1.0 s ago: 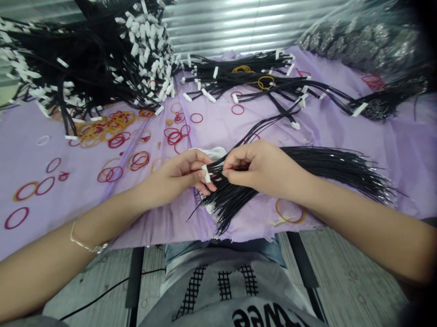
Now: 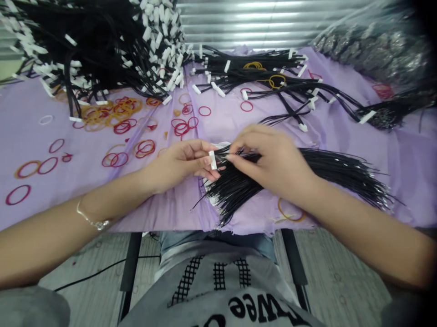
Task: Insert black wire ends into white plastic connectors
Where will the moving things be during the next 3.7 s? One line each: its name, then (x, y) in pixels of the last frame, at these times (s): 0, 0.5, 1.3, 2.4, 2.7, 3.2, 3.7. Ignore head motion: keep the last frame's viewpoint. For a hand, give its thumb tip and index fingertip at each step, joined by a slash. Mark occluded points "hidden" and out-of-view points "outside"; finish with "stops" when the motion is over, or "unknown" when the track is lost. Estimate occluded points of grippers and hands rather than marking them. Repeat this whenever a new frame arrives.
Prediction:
right hand: (237, 160)/(233, 163) (235, 192)/(235, 195) (233, 170)/(233, 176) (236, 169)/(235, 174) (235, 168)/(235, 174) stops

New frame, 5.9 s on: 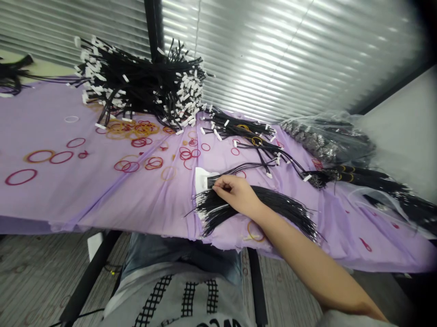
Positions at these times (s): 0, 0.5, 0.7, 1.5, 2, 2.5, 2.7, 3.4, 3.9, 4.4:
white connector with black wires attached: (206, 183) (204, 182) (207, 183) (223, 166) (217, 176) (207, 172) (206, 172) (207, 176) (206, 177) (209, 180)
single black wire: (213, 185) (212, 186) (214, 186) (231, 171) hidden hidden hidden hidden hidden hidden
single black wire: hidden hidden hidden hidden hidden hidden hidden (217, 189) (219, 185) (228, 183)
right hand: (216, 189)/(217, 192) (216, 189)/(218, 193) (216, 189)/(218, 192) (232, 175)/(230, 178) (231, 181)/(232, 165) (236, 188)/(233, 180) (219, 200)/(219, 204) (221, 193)/(216, 193) (222, 188)/(220, 192) (229, 187)/(231, 191)

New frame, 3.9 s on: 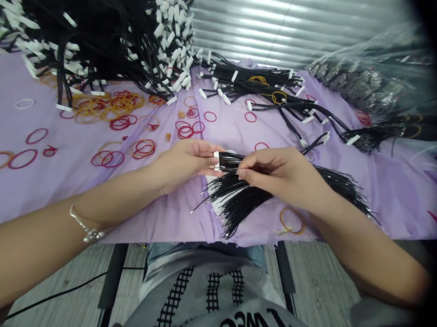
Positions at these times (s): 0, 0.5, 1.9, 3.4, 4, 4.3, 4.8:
white connector with black wires attached: (216, 161) (221, 165) (222, 168) stops
single black wire: (237, 171) (250, 165) (246, 167) (245, 163) (245, 164) (246, 163) (245, 167)
left hand: (224, 163)/(231, 156) (228, 169)/(234, 161) stops
right hand: (242, 175)/(239, 180) (251, 170)/(255, 176) (254, 173)/(252, 179) (253, 168)/(250, 172) (253, 169)/(250, 173) (251, 169)/(250, 173) (251, 173)/(250, 177)

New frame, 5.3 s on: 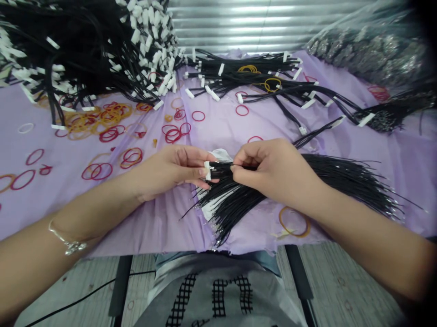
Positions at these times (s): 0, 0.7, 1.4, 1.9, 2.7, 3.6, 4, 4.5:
white connector with black wires attached: (208, 171) (208, 170) (208, 171) (208, 172) (206, 166) (206, 167) (206, 161) (206, 161)
single black wire: (231, 166) (230, 167) (228, 168) (221, 168) (226, 158) (218, 165) hidden hidden
left hand: (215, 175)/(221, 165) (214, 174)/(222, 164) (215, 174)/(223, 164) (217, 175)/(224, 166) (215, 170)/(211, 158) (211, 170)/(216, 160) (209, 163)/(213, 154) (210, 163)/(214, 155)
right hand: (237, 172)/(237, 177) (237, 173)/(236, 179) (231, 173)/(233, 179) (229, 171)/(225, 177) (235, 158)/(223, 157) (224, 167)/(223, 171) (224, 195)/(223, 196) (231, 190)/(228, 194)

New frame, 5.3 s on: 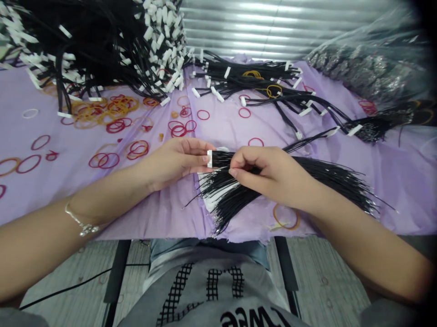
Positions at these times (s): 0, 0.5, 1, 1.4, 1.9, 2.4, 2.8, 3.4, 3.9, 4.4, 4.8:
single black wire: (229, 170) (237, 161) (239, 164) (239, 163) (238, 164) (229, 164) (227, 162) (224, 168) (221, 167) (218, 167) (219, 163)
right hand: (234, 175)/(236, 179) (243, 167)/(245, 172) (244, 170)/(246, 173) (244, 169)/(247, 173) (244, 170)/(245, 174) (235, 169)/(235, 174) (234, 166)/(233, 172) (230, 170)/(229, 176) (226, 169)/(223, 173) (222, 167)/(220, 172) (227, 166)/(223, 167)

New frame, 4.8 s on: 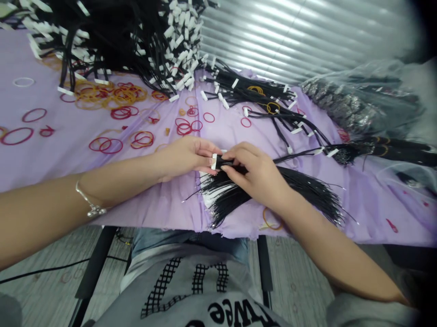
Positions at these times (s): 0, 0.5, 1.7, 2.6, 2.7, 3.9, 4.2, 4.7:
left hand: (219, 165)/(227, 158) (218, 162)/(226, 155) (217, 164)/(221, 152) (216, 165)/(220, 153) (215, 165)/(220, 152) (210, 161)/(211, 149) stops
right hand: (229, 167)/(226, 167) (226, 183)/(223, 185) (238, 173)/(237, 178) (236, 171)/(234, 175) (236, 169)/(233, 173) (233, 165)/(229, 167) stops

